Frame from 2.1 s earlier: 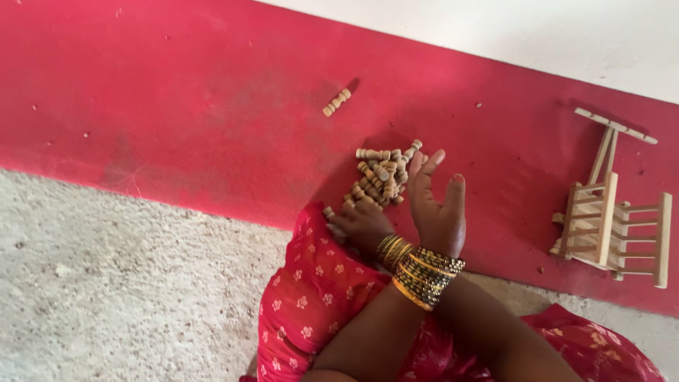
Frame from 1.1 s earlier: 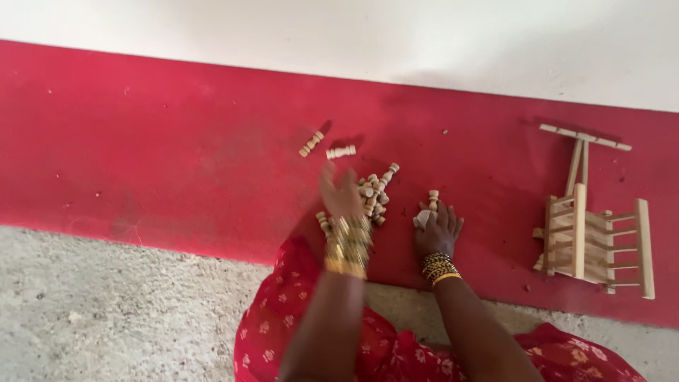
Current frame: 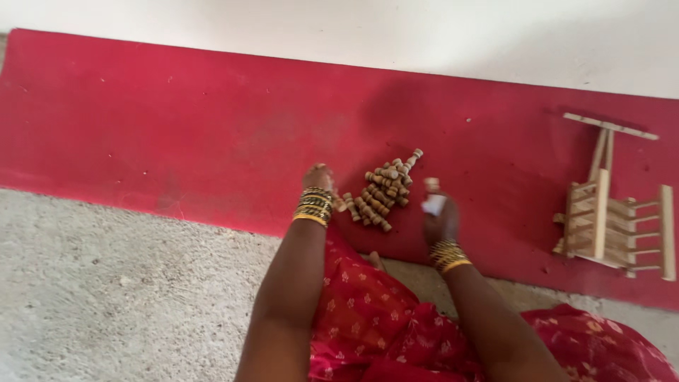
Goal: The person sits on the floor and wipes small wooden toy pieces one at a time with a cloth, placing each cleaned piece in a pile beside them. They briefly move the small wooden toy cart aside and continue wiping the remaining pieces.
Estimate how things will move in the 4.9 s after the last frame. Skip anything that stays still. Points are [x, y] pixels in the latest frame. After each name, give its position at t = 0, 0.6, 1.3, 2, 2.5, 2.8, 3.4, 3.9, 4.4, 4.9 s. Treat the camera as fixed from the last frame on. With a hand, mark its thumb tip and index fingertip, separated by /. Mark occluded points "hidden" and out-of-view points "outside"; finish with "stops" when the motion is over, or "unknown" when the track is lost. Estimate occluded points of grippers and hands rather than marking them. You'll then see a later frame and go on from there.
wooden toy cart: [605, 221] [605, 221] [594, 201] [441, 200] [420, 157] [373, 132] [446, 168] [463, 200] [464, 208] [444, 205]
small grey-white cloth: [433, 205] [506, 202] [594, 233] [449, 248] [559, 226] [535, 223] [561, 225] [478, 235] [464, 239] [462, 243]
turned wooden spindle: [432, 189] [478, 207] [543, 232] [543, 232] [536, 234] hidden hidden hidden hidden hidden
turned wooden spindle: [320, 170] [360, 169] hidden hidden hidden hidden hidden hidden hidden hidden
left hand: [328, 159]/[330, 160] [367, 174]/[352, 160] [374, 190]/[367, 179] [377, 172]/[381, 168] [368, 159]/[372, 155] [328, 155]/[328, 145] [413, 168]/[416, 164] [418, 194]/[421, 182] [385, 166]/[388, 132] [349, 159]/[348, 129]
right hand: [428, 203]/[431, 188] [499, 200]/[505, 193] [562, 217]/[564, 218] [437, 249]/[437, 232] [530, 221]/[542, 219] [516, 217]/[537, 221] [526, 211]/[527, 206] [468, 229]/[468, 228] [446, 231]/[454, 230] [455, 236]/[457, 222]

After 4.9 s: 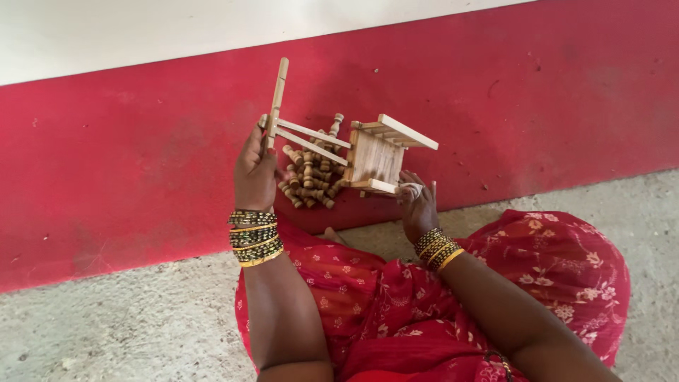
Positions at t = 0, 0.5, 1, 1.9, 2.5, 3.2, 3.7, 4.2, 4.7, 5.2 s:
wooden toy cart: [376, 159] [373, 158] [379, 162] [383, 148] [387, 143] [376, 158] stops
small grey-white cloth: [411, 191] [410, 190] [417, 111] [324, 126] [340, 138] [406, 171] [408, 164] [401, 169] [409, 171] hidden
left hand: [273, 146]/[261, 116] [266, 145]/[254, 119] [277, 145]/[265, 117] [297, 142]/[286, 112] [300, 142]/[288, 113] [294, 140]/[284, 110] [289, 144]/[279, 115] [286, 142]/[274, 114] [278, 139]/[269, 111] [262, 136]/[259, 116]
right hand: [402, 186]/[400, 173] [413, 180]/[415, 170] [416, 110]/[415, 113] [326, 126]/[328, 114] [333, 141]/[338, 139] [403, 165]/[405, 167] [405, 151]/[405, 150] [396, 160]/[399, 159] [411, 169]/[409, 169] [395, 194]/[400, 188]

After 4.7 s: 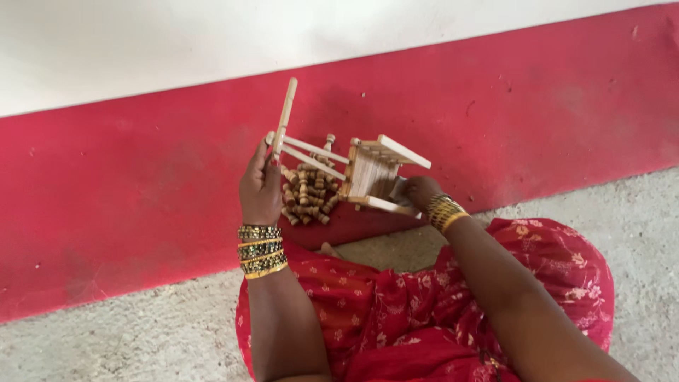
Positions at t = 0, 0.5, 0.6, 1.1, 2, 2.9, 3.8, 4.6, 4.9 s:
wooden toy cart: [373, 175] [371, 175] [377, 171] [530, 144] [507, 156] stops
small grey-white cloth: [399, 189] hidden hidden hidden [436, 181] [380, 208] [404, 199] [397, 192] [386, 198]
left hand: [274, 160]/[264, 134] [258, 158]/[255, 140] [238, 157]/[246, 140] [256, 160]/[253, 153] [297, 170]/[290, 165] [367, 195]/[370, 199] [391, 192]/[401, 177] [398, 198]/[404, 196] [383, 203]/[391, 201]
right hand: [400, 186]/[398, 187] [386, 211]/[391, 205] [393, 207]/[398, 203] [494, 166]/[504, 167] [448, 176]/[450, 159] [388, 223]/[382, 209] [422, 196]/[418, 183] [404, 204]/[407, 193] [405, 212]/[402, 202]

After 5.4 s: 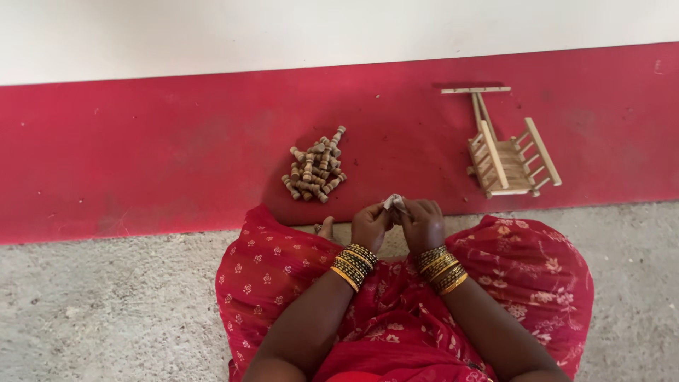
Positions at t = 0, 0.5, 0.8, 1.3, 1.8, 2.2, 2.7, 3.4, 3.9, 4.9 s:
small grey-white cloth: [394, 204] [394, 197] [390, 205] [391, 221] [400, 200] [403, 210] [414, 190] [392, 184] [388, 206] [395, 205]
turned wooden spindle: hidden hidden hidden hidden hidden hidden [337, 171] [385, 181] [383, 189] [390, 187]
left hand: [390, 206]/[399, 210] [388, 206]/[384, 204] [385, 202]/[387, 201] [389, 209]/[393, 200] [392, 210]/[391, 205] [325, 186]/[327, 179] [345, 179]/[341, 173] [373, 174]/[385, 167] [371, 178]/[392, 180] [379, 178]/[399, 181]
right hand: [398, 209]/[402, 201] [402, 206]/[393, 201] [406, 206]/[396, 205] [394, 214]/[384, 213] [401, 206]/[393, 198] [402, 209]/[395, 203] [417, 189]/[415, 181] [391, 186]/[389, 180] [389, 194]/[387, 195] [398, 186]/[395, 193]

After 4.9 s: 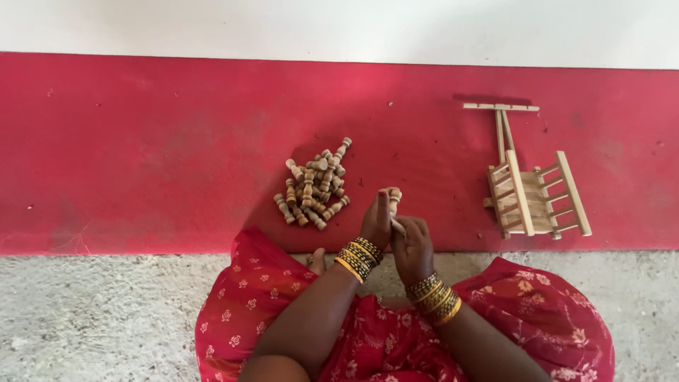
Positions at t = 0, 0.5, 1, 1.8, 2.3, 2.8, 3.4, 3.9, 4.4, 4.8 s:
small grey-white cloth: [398, 226] [417, 199] [398, 223] [414, 209] [397, 222] [420, 199] [403, 214] [430, 202] [400, 201] [393, 208]
turned wooden spindle: [393, 204] [406, 212] [396, 207] [401, 215] [394, 208] [404, 220] [395, 213] [437, 211] [483, 208] [483, 208]
turned wooden spindle: [335, 208] [335, 208] [335, 208] [335, 208] [335, 208] [335, 208] [335, 208] [335, 208] [346, 203] [372, 229]
left hand: [383, 195]/[402, 195] [392, 201]/[408, 200] [385, 197]/[401, 197] [398, 203]/[402, 194] [392, 196]/[404, 198] [397, 197]/[411, 201] [390, 198]/[395, 196] [352, 206]/[348, 192] [333, 198]/[330, 178] [354, 187]/[363, 183]
right hand: [403, 207]/[399, 212] [412, 206]/[412, 210] [404, 211]/[397, 215] [416, 203]/[410, 201] [400, 213]/[398, 217] [413, 203]/[403, 213] [391, 220]/[398, 208] [420, 207]/[430, 191] [403, 205]/[409, 188] [389, 206]/[393, 196]

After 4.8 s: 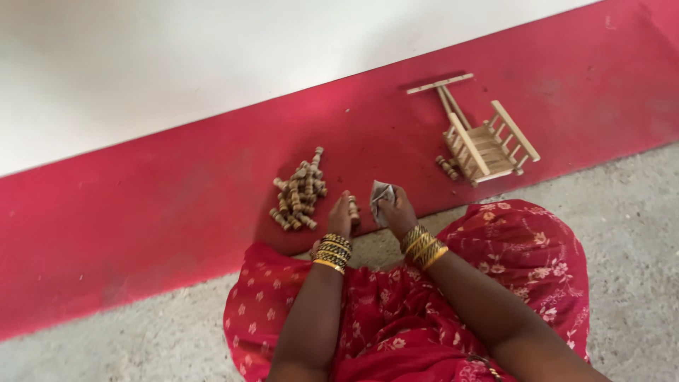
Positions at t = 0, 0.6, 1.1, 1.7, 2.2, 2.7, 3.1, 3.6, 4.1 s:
small grey-white cloth: [382, 198] [362, 199] [377, 188] [371, 201] [380, 195] [359, 225] [363, 221] [384, 197] [374, 211]
turned wooden spindle: [352, 210] [355, 224] [361, 227] [361, 225] [370, 224] [365, 209] [369, 199] [371, 205] [372, 196]
left hand: [344, 192]/[353, 187] [343, 186]/[370, 188] [351, 176]/[380, 180] [350, 181]/[384, 187] [347, 195]/[379, 197] [337, 210]/[367, 210] [346, 208]/[376, 209] [356, 201]/[385, 203] [359, 201]/[385, 202]
right hand: [377, 197]/[379, 189] [365, 203]/[360, 206] [376, 203]/[376, 206] [371, 201]/[364, 208] [375, 218]/[375, 221] [362, 219]/[356, 218] [367, 208]/[367, 220] [378, 208]/[377, 209] [377, 211]/[375, 206]

